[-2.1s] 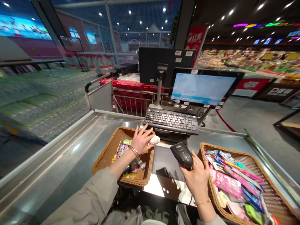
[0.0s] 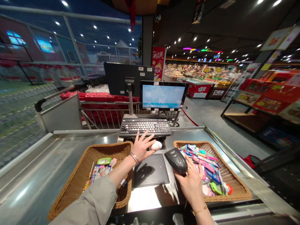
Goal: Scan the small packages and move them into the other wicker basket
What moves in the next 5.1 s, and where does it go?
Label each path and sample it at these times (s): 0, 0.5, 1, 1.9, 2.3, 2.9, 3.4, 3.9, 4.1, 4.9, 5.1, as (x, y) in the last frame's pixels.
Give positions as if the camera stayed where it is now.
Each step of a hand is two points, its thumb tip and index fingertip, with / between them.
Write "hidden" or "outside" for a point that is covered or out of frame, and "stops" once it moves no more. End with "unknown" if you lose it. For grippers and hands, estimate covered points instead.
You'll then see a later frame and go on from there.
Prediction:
black handheld barcode scanner: (177, 161) (187, 163) (199, 165) (230, 173) (236, 174) (205, 160) (179, 156) (162, 156) (157, 157) (138, 165) (137, 165)
small white oval package: (156, 146) (163, 146) (170, 147) (184, 152) (186, 149) (180, 149) stops
left hand: (154, 150)/(156, 141) (160, 150)/(163, 141) (168, 151)/(171, 142) (184, 156)/(188, 147) (185, 152)/(188, 142) (163, 152)/(166, 142) (142, 155)/(144, 145) (127, 162)/(129, 152) (120, 165)/(122, 154) (99, 187)/(100, 170) (95, 199)/(100, 179)
right hand: (174, 169)/(177, 162) (184, 171)/(188, 164) (193, 172)/(198, 167) (224, 178)/(228, 179) (229, 177)/(233, 181) (202, 166)/(205, 166) (177, 163)/(179, 162) (161, 163)/(163, 160) (156, 165)/(158, 161) (137, 173)/(139, 169) (136, 173)/(139, 170)

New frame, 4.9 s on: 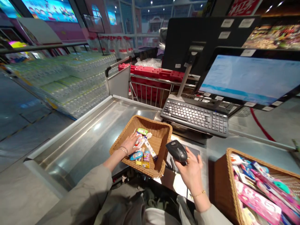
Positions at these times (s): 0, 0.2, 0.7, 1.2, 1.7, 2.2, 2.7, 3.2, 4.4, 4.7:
black handheld barcode scanner: (177, 151) (176, 151) (176, 151) (178, 151) (180, 151) (181, 151) (189, 152) (194, 155) (210, 163) (211, 164)
small flat blue package: (136, 156) (136, 156) (136, 156) (136, 156) (136, 154) (140, 144) (157, 134) (169, 134) (187, 137) (188, 137)
left hand: (137, 148)/(140, 136) (133, 154)/(138, 143) (132, 155)/(136, 148) (136, 154)/(144, 153) (137, 153)/(140, 153) (138, 144)/(140, 142) (152, 133)/(154, 131) (163, 133)/(165, 132) (181, 136)/(182, 135) (182, 136)/(184, 135)
right hand: (176, 159)/(177, 156) (174, 158)/(176, 156) (174, 158)/(176, 157) (176, 158)/(178, 156) (177, 158)/(179, 155) (179, 159)/(180, 155) (187, 160)/(188, 156) (193, 163)/(194, 158) (210, 175)/(210, 170) (211, 176)/(210, 170)

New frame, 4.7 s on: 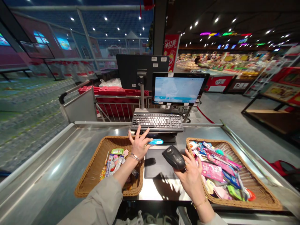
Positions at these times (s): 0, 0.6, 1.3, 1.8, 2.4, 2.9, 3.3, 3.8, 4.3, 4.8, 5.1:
black handheld barcode scanner: (174, 157) (184, 157) (208, 162) (232, 171) (261, 186) (246, 174) (210, 158) (173, 153) (156, 155) stops
small flat blue package: (156, 142) (161, 140) (175, 142) (187, 146) (206, 150) (198, 153) stops
left hand: (150, 143)/(151, 141) (155, 140)/(157, 139) (171, 142)/(172, 140) (185, 146)/(185, 144) (204, 152)/(206, 149) (196, 150)/(197, 139) (172, 147)/(172, 137) (141, 152)/(140, 143) (121, 158)/(121, 150) (123, 169)/(126, 160) (124, 178)/(132, 171)
right hand: (176, 168)/(175, 163) (183, 166)/(184, 160) (204, 171)/(207, 167) (226, 178)/(229, 176) (253, 192)/(254, 190) (241, 180)/(242, 178) (206, 165)/(208, 163) (171, 161)/(174, 159) (155, 161)/(157, 159) stops

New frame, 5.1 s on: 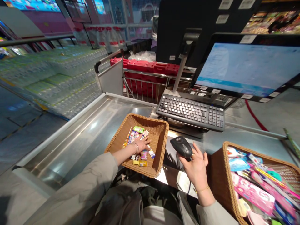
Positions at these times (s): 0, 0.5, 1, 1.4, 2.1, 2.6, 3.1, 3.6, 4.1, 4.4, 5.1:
black handheld barcode scanner: (181, 148) (184, 148) (185, 149) (186, 150) (188, 149) (193, 151) (201, 154) (204, 157) (210, 159) (214, 160) (234, 169)
small pink candy container: (144, 154) (144, 154) (144, 154) (148, 143) (160, 132) (175, 130) (184, 131) (188, 133) (191, 134) (194, 135) (209, 139)
left hand: (142, 154)/(149, 151) (142, 152)/(145, 150) (142, 154)/(144, 150) (146, 145)/(149, 138) (154, 133)/(156, 130) (168, 132)/(169, 129) (176, 132)/(178, 130) (179, 133)/(182, 132) (182, 134)/(184, 133) (185, 135)/(188, 133) (201, 139)/(203, 136)
right hand: (179, 154)/(182, 152) (182, 154)/(184, 152) (184, 155)/(185, 154) (184, 157)/(185, 155) (187, 158)/(187, 154) (193, 160)/(193, 157) (202, 165)/(200, 158) (205, 169)/(204, 161) (209, 170)/(209, 164) (212, 171)/(213, 165) (228, 178)/(232, 173)

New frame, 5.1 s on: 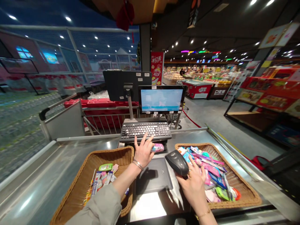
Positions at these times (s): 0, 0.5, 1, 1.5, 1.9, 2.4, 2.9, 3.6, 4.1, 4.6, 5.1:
black handheld barcode scanner: (177, 162) (189, 165) (205, 169) (227, 176) (239, 182) (240, 180) (208, 164) (175, 160) (154, 164) (143, 170) (141, 170)
small pink candy container: (157, 148) (167, 148) (182, 150) (193, 154) (199, 156) (199, 158) hidden hidden hidden hidden hidden
left hand: (154, 150)/(154, 148) (163, 150)/(164, 148) (177, 152)/(178, 149) (186, 155)/(189, 152) (194, 156)/(197, 153) (191, 156)/(194, 150) (171, 153)/(173, 146) (143, 158)/(145, 152) (120, 168)/(123, 162) (109, 176)/(113, 168) (99, 181)/(105, 172)
right hand: (176, 173)/(177, 167) (188, 174)/(190, 168) (201, 177)/(204, 173) (221, 183)/(226, 179) (233, 188)/(237, 186) (234, 185)/(238, 184) (203, 172)/(208, 168) (173, 169)/(175, 166) (152, 172)/(155, 169) (142, 179)/(144, 176) (141, 178)/(142, 175)

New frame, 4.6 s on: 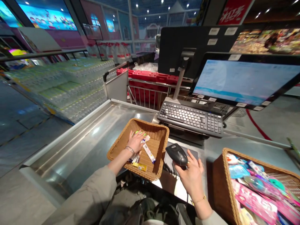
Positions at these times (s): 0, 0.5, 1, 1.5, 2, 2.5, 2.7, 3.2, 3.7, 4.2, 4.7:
black handheld barcode scanner: (177, 154) (175, 153) (175, 151) (178, 151) (179, 152) (180, 151) (181, 151) (185, 152) (184, 152) (178, 153) (175, 154)
white stick packet with purple ends: (137, 157) (137, 157) (137, 157) (137, 157) (142, 142) (146, 143) (146, 143) (147, 144) (147, 143) (150, 138) (155, 136)
left hand: (143, 142)/(147, 138) (135, 142)/(140, 137) (135, 141)/(138, 135) (137, 138)/(139, 134) (146, 138)/(144, 138) (135, 143)/(137, 142) (141, 146)/(143, 141) (142, 145)/(145, 143) (142, 143)/(144, 140) (144, 140)/(145, 138) (149, 139)/(148, 138)
right hand: (176, 162)/(177, 160) (173, 160)/(174, 158) (173, 158)/(175, 156) (176, 158)/(177, 156) (177, 158)/(178, 157) (178, 158)/(180, 157) (179, 158)/(180, 156) (184, 159)/(185, 157) (183, 159)/(184, 157) (176, 161)/(178, 158) (175, 162)/(176, 161)

